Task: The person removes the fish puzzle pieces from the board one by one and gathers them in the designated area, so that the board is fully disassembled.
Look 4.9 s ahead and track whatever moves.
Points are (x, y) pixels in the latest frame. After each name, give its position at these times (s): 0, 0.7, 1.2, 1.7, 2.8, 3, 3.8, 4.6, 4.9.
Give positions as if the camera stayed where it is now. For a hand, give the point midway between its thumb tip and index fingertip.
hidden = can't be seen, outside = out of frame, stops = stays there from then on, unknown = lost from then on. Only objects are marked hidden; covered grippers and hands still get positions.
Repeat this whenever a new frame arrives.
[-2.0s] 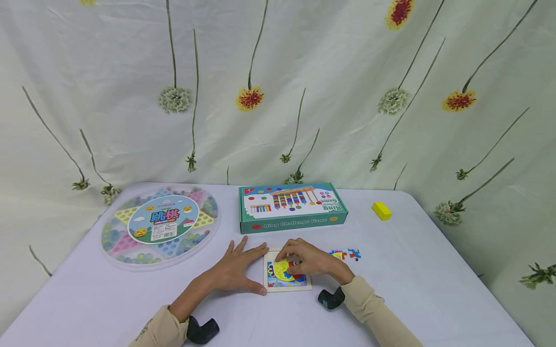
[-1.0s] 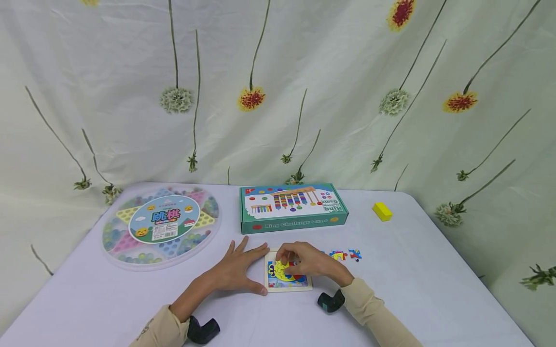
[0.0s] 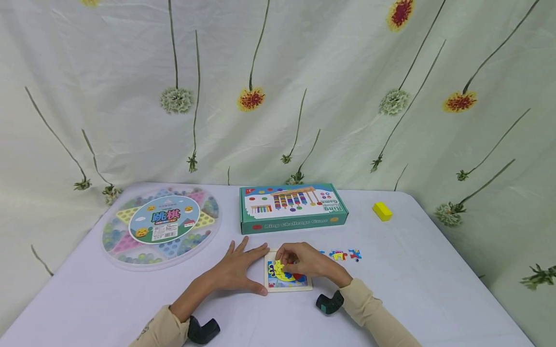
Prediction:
yellow puzzle piece with fish eye: (275, 268) (274, 268) (277, 268) (284, 267) (313, 265) (317, 267) (324, 269) stops
right hand: (269, 264) (268, 263) (270, 263) (279, 263) (306, 263) (311, 264) (318, 267) stops

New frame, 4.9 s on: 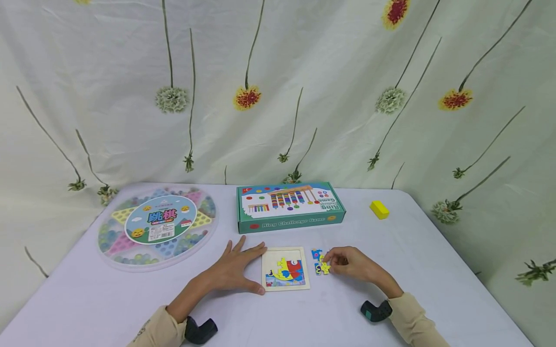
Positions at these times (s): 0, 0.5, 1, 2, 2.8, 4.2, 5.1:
right hand: (316, 265) (316, 266) (316, 266) (289, 254) (275, 259) stops

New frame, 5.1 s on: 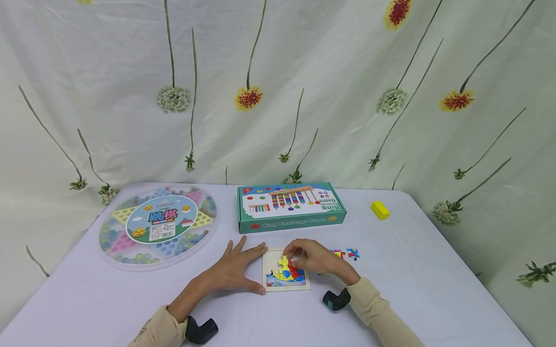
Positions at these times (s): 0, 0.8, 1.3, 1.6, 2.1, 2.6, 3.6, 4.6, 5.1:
yellow puzzle piece with blue fin: (285, 266) (284, 266) (284, 265) (284, 265) (286, 264) (296, 263) (324, 261) (340, 267) (340, 268)
right hand: (276, 259) (274, 259) (274, 259) (275, 259) (276, 257) (286, 257) (315, 255) (332, 263) (331, 262)

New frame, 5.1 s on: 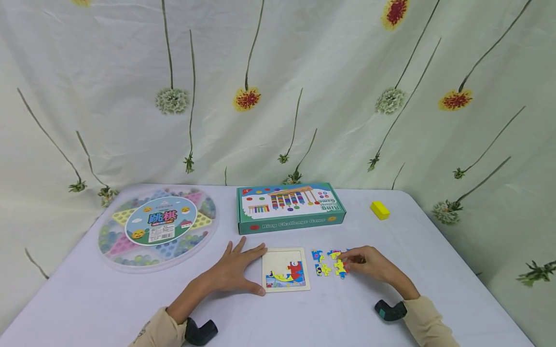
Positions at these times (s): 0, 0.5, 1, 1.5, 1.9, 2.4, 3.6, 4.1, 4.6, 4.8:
right hand: (331, 262) (331, 262) (331, 262) (316, 254) (292, 253) (283, 263) (283, 269) stops

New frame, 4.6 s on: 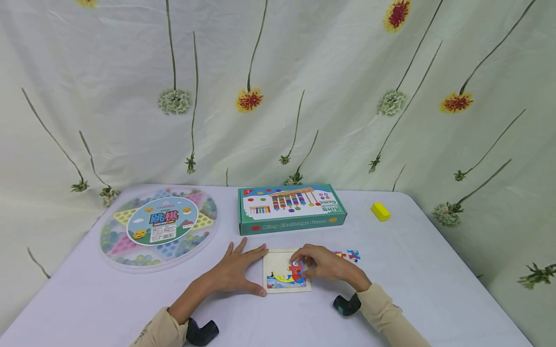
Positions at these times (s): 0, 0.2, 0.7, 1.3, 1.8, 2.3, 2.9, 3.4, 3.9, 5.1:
red and blue puzzle piece: (297, 269) (297, 269) (298, 266) (303, 260) (318, 259) (338, 261) (356, 265) (359, 268) stops
right hand: (285, 269) (285, 268) (286, 266) (293, 261) (310, 258) (331, 260) (349, 265) (351, 268) stops

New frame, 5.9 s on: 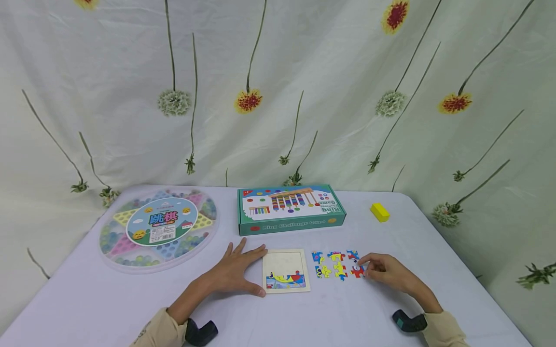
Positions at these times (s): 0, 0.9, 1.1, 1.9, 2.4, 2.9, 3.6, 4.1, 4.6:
right hand: (349, 268) (323, 258) (313, 257) (283, 259) (271, 269) (266, 274) stops

